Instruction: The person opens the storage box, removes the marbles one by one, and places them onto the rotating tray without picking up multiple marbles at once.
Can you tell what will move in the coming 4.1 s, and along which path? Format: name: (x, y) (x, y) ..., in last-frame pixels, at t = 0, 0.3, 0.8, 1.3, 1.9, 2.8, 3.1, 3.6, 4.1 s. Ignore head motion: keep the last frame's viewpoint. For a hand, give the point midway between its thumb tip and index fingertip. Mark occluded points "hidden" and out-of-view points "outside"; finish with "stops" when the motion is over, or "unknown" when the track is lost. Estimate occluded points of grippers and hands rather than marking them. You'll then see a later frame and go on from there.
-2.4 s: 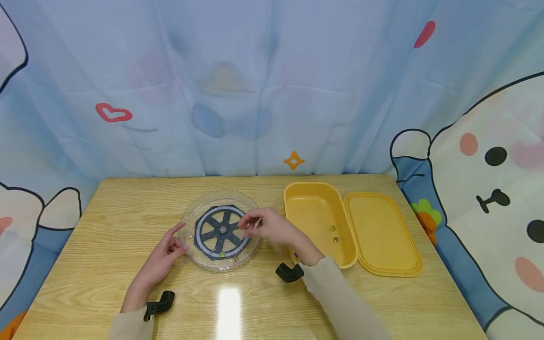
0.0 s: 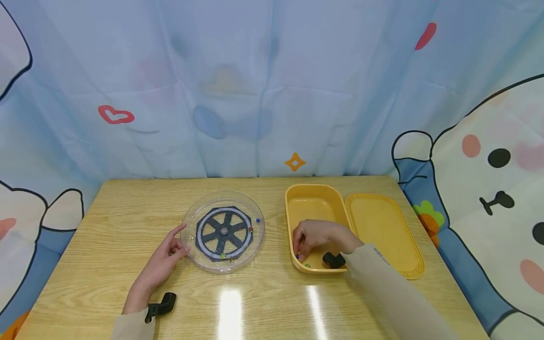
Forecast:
dark blue marble: (298, 255) (297, 250) (298, 235) (287, 217) (249, 219) (223, 251) stops
right hand: (312, 254) (312, 248) (313, 233) (302, 217) (268, 218) (257, 227) (279, 212) (311, 210) (314, 246)

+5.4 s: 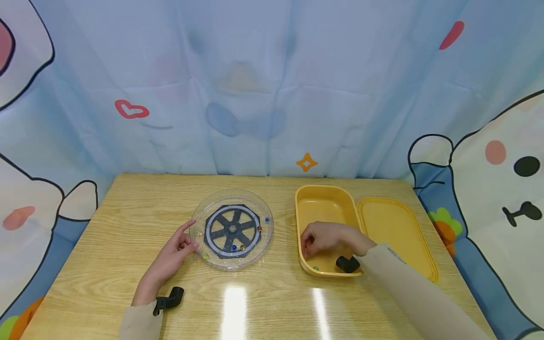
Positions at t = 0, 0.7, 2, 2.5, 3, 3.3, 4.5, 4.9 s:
yellow-green glass marble: (306, 256) (307, 256) (304, 214) (263, 228) (244, 234) (242, 214) stops
right hand: (320, 255) (321, 254) (317, 214) (281, 228) (260, 233) (262, 231) (324, 232) (328, 258)

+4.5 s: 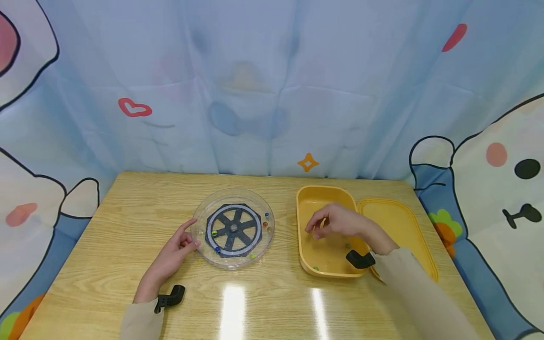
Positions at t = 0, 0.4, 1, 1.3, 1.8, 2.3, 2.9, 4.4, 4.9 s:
green glass marble: (315, 268) (315, 268) (318, 269) (316, 269) (313, 263) (314, 228) (298, 215) (264, 229) (262, 230)
right hand: (325, 232) (329, 258) (332, 268) (331, 269) (326, 260) (327, 227) (312, 215) (279, 228) (278, 229)

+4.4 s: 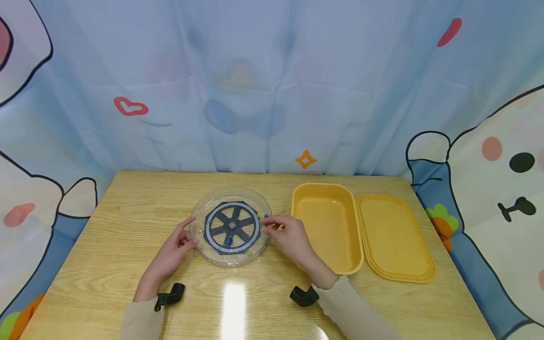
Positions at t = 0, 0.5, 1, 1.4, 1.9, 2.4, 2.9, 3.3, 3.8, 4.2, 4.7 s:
green glass marble: (263, 226) (261, 227) (209, 251) stops
yellow-green glass marble: hidden hidden hidden (301, 245) (301, 245) (301, 245) (300, 249) (302, 247) (303, 242) (305, 228) (284, 216)
right hand: (277, 225) (276, 226) (282, 224) (308, 209) (321, 216) (316, 244) (315, 245) (315, 245) (319, 240) (318, 227) (300, 215)

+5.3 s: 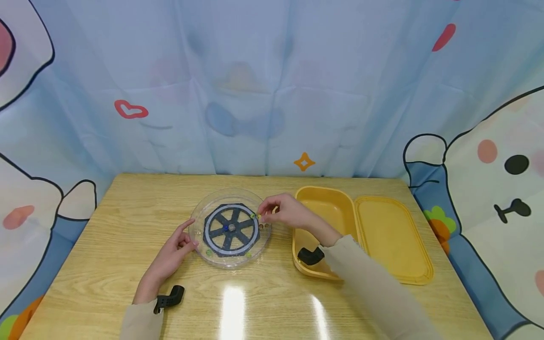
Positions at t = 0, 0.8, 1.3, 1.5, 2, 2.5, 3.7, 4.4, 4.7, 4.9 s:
yellow-green glass marble: (260, 218) (237, 258) stops
dark green glass marble: (299, 258) (299, 258) (299, 258) (299, 258) (299, 258) (300, 259) (301, 249) (293, 218) (275, 215) (263, 216)
right hand: (274, 216) (272, 217) (304, 219) (312, 229) (317, 255) (316, 259) (317, 246) (307, 220) (290, 216) (278, 216)

